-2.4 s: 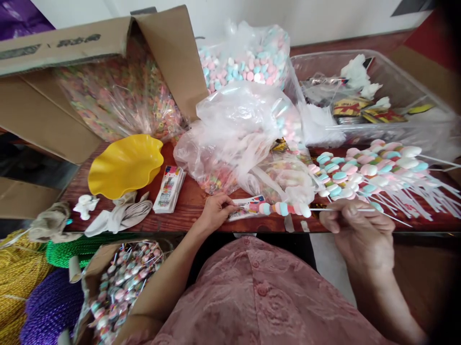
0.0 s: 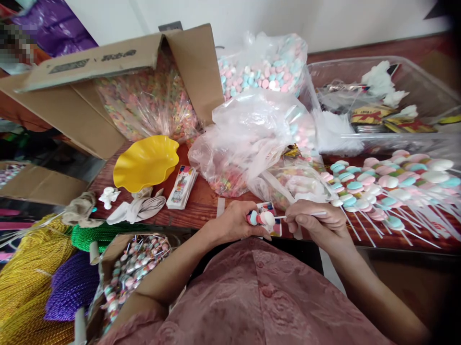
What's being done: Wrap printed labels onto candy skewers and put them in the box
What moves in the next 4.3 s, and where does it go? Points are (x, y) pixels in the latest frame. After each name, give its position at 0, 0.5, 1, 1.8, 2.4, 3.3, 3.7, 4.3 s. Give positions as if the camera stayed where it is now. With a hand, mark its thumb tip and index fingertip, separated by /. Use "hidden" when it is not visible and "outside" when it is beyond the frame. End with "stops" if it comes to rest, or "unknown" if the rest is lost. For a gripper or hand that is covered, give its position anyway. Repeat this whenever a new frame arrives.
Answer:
pastel marshmallow candy skewer: (259, 218) (258, 207) (258, 204) (257, 206) (218, 232) (232, 235) (234, 219) (261, 229)
clear printed label wrapper: (252, 218) (252, 208) (253, 206) (255, 209) (219, 231) (232, 233) (235, 217) (261, 229)
left hand: (273, 237)/(258, 223) (275, 227)/(263, 211) (263, 226)/(257, 204) (262, 205)/(263, 205) (232, 216)/(230, 227) (243, 213)/(241, 220) (238, 204)/(239, 209) (271, 208)/(269, 217)
right hand: (296, 216)/(290, 223) (287, 194)/(284, 202) (293, 191)/(288, 200) (268, 190)/(261, 188) (266, 222)/(255, 210) (261, 222)/(247, 209) (257, 216)/(249, 205) (270, 201)/(266, 203)

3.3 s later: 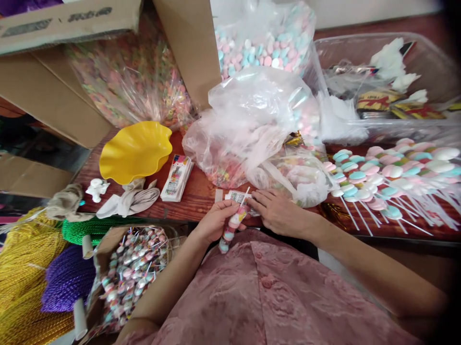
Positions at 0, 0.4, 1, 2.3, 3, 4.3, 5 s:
pastel marshmallow candy skewer: (232, 228) (234, 213) (264, 223) (258, 240) (270, 228) (263, 210) (249, 238)
clear printed label wrapper: (233, 226) (235, 211) (264, 223) (258, 240) (270, 228) (267, 207) (249, 238)
gold twist tie: hidden hidden hidden hidden (341, 214) (275, 211) (267, 241)
left hand: (243, 206)/(241, 212) (240, 197)/(240, 202) (276, 201)/(273, 210) (287, 244)/(272, 246) (288, 225)/(278, 233) (277, 207)/(275, 221) (268, 253)/(264, 251)
right hand: (262, 214)/(247, 201) (257, 208)/(249, 196) (274, 193)/(270, 196) (292, 234)/(290, 243) (341, 223)/(335, 228) (276, 216)/(280, 218) (280, 246)/(269, 244)

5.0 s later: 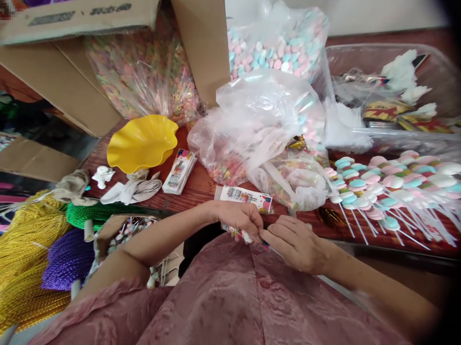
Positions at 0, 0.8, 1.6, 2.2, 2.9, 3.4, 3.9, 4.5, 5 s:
pastel marshmallow candy skewer: (243, 234) (260, 203) (234, 208) (234, 202) hidden hidden hidden hidden hidden
clear printed label wrapper: (243, 234) (261, 198) (234, 208) (234, 202) hidden hidden hidden hidden hidden
gold twist tie: (260, 238) (261, 192) (252, 183) (238, 196) hidden hidden hidden hidden hidden
pastel marshmallow candy skewer: hidden hidden hidden hidden hidden (368, 188) (376, 166) (277, 201) (263, 202)
left hand: (261, 249)/(256, 247) (274, 251)/(272, 255) (241, 170)/(259, 183) (226, 202)/(239, 191) (252, 210)/(257, 206) (250, 205)/(252, 206) (250, 200)/(249, 201) (247, 200)/(244, 204) (248, 202)/(245, 204)
right hand: (273, 244)/(262, 241) (272, 191)/(268, 202) (260, 190)/(254, 188) unknown

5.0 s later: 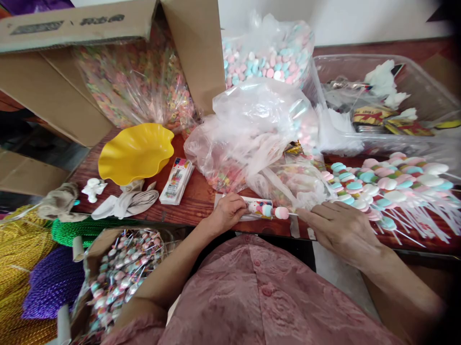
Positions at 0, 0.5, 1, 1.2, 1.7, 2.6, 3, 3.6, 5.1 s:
pastel marshmallow candy skewer: (265, 210) (267, 209) (271, 212) (270, 211) (273, 210) (271, 208) (267, 211) (264, 209) (254, 211)
left hand: (249, 210)/(247, 212) (249, 208)/(249, 211) (250, 211)/(247, 216) (246, 210)/(246, 216) (252, 211)/(243, 214) (252, 212)/(248, 216) (263, 219)/(262, 205) (278, 229)/(262, 214) (264, 231)/(259, 221)
right hand: (317, 217)/(296, 215) (315, 216)/(299, 214) (319, 221)/(300, 217) (322, 219)/(300, 215) (325, 224)/(309, 223) (323, 219)/(306, 213) (319, 221)/(299, 217) (311, 204)/(294, 208) (278, 212)/(274, 212)

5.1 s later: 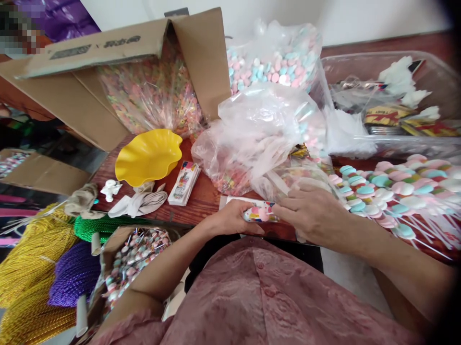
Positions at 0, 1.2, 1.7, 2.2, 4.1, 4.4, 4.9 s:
pastel marshmallow candy skewer: (258, 214) (259, 211) (259, 219) (262, 213) (248, 240) (260, 222) (271, 240)
clear printed label wrapper: (256, 214) (259, 211) (259, 219) (264, 213) (248, 240) (260, 222) (271, 240)
left hand: (267, 234)/(263, 224) (260, 216)/(254, 215) (269, 235)/(261, 224) (275, 228)/(272, 214) (276, 229)/(269, 237) (266, 217)/(265, 225) (278, 242)/(271, 248)
right hand: (281, 215)/(277, 215) (286, 214)/(276, 211) (285, 225)/(276, 221) (285, 206)/(276, 213) (280, 219)/(275, 221) (274, 212)/(273, 218) (281, 237)/(283, 245)

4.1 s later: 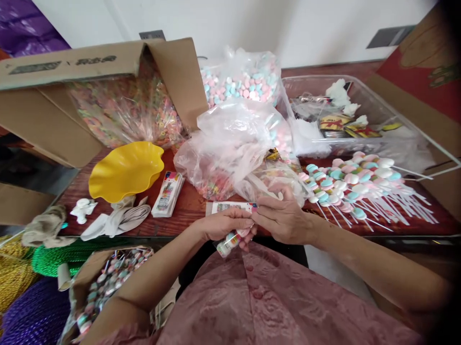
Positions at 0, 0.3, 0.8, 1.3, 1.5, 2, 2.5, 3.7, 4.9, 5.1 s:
pastel marshmallow candy skewer: (233, 240) (244, 222) (256, 237) (249, 224) (248, 222) (249, 213) (252, 218) (254, 213) (236, 189) (232, 179)
clear printed label wrapper: (233, 240) (244, 222) (256, 237) (249, 224) (248, 222) (249, 213) (252, 218) (255, 212) (236, 189) (232, 179)
gold twist tie: hidden hidden hidden hidden (310, 213) (328, 215) (262, 209) (260, 217) hidden hidden
left hand: (256, 224)/(252, 233) (249, 216)/(249, 224) (261, 238)/(256, 245) (256, 223)/(255, 230) (255, 220)/(255, 226) (258, 214)/(256, 219) (264, 209)/(264, 215) (264, 224)/(258, 229) (256, 227)/(251, 228) (238, 188)/(239, 187)
right hand: (260, 216)/(256, 219) (255, 211)/(255, 217) (264, 233)/(266, 240) (321, 213)/(319, 213) (313, 210)/(313, 215) (329, 200)/(329, 203) (270, 214)/(257, 208) (267, 224)/(260, 228) (242, 188)/(246, 198) (239, 195)/(242, 205)

